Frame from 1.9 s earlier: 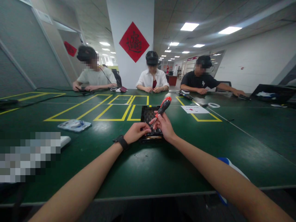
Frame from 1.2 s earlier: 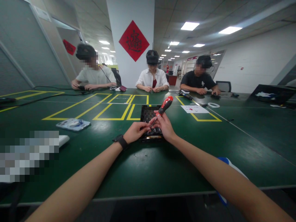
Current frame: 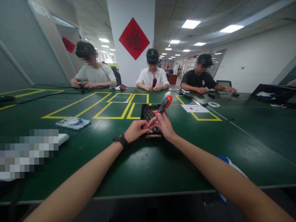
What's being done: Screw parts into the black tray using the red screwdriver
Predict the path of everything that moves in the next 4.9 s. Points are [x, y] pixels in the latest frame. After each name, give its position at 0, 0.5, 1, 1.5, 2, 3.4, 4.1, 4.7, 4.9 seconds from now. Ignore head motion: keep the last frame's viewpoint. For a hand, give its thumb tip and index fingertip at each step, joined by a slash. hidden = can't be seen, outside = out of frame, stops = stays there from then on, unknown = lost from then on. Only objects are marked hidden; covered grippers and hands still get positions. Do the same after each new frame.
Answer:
red and black screwdriver: [161, 110] [162, 109] [162, 110] [162, 111] [162, 110] [170, 111] stops
left hand: [153, 132]/[149, 130] [153, 131]/[149, 129] [153, 131]/[150, 130] [153, 132]/[148, 131] [153, 131]/[149, 129] [150, 128]/[151, 122] [149, 125]/[152, 123] stops
right hand: [160, 114]/[156, 113] [161, 114]/[156, 113] [161, 114]/[157, 113] [161, 114]/[156, 113] [161, 114]/[156, 113] [168, 111]/[166, 111] stops

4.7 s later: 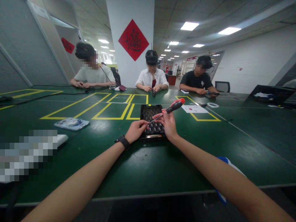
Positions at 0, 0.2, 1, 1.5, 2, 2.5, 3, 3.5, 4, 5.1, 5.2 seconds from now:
red and black screwdriver: [168, 110] [168, 110] [158, 117] [166, 112] [171, 110] stops
left hand: [147, 125]/[150, 124] [147, 125]/[150, 125] [149, 126]/[149, 130] [147, 124]/[151, 125] [150, 130]/[152, 126] [151, 129]/[151, 128] [150, 127]/[150, 127] [150, 126]/[151, 127] [149, 126]/[151, 126] [153, 127]/[157, 132] [152, 126]/[157, 131]
right hand: [166, 112]/[164, 111] [166, 112]/[164, 111] [154, 124]/[151, 119] [162, 118]/[159, 114] [169, 113]/[166, 112] [170, 113]/[167, 111] [173, 111]/[169, 111] [172, 110]/[168, 112] [172, 110]/[168, 111] [169, 114]/[165, 112] [170, 113]/[166, 112]

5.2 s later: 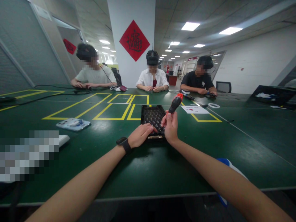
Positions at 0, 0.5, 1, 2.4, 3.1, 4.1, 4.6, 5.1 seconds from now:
left hand: [153, 127]/[158, 132] [154, 129]/[158, 133] [154, 128]/[158, 133] [154, 128]/[158, 133] [154, 129]/[159, 132] [140, 124]/[144, 118] [164, 128]/[161, 127] [162, 133]/[159, 131]
right hand: [170, 114]/[167, 113] [169, 114]/[165, 113] [172, 113]/[168, 113] [173, 113]/[169, 113] [173, 113]/[169, 113] [178, 107]/[173, 110] [171, 111]/[169, 110] [169, 115]/[167, 112]

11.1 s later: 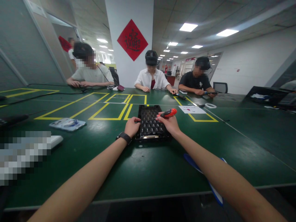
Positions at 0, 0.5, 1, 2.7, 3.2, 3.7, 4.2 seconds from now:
red and black screwdriver: [164, 115] [162, 116] [162, 116] hidden [173, 114] [176, 114] [172, 115]
left hand: [139, 123]/[140, 121] [139, 124]/[141, 122] [139, 123]/[141, 122] [157, 123]/[157, 134] [157, 123]/[157, 135] [156, 122]/[158, 132] [139, 123]/[139, 120]

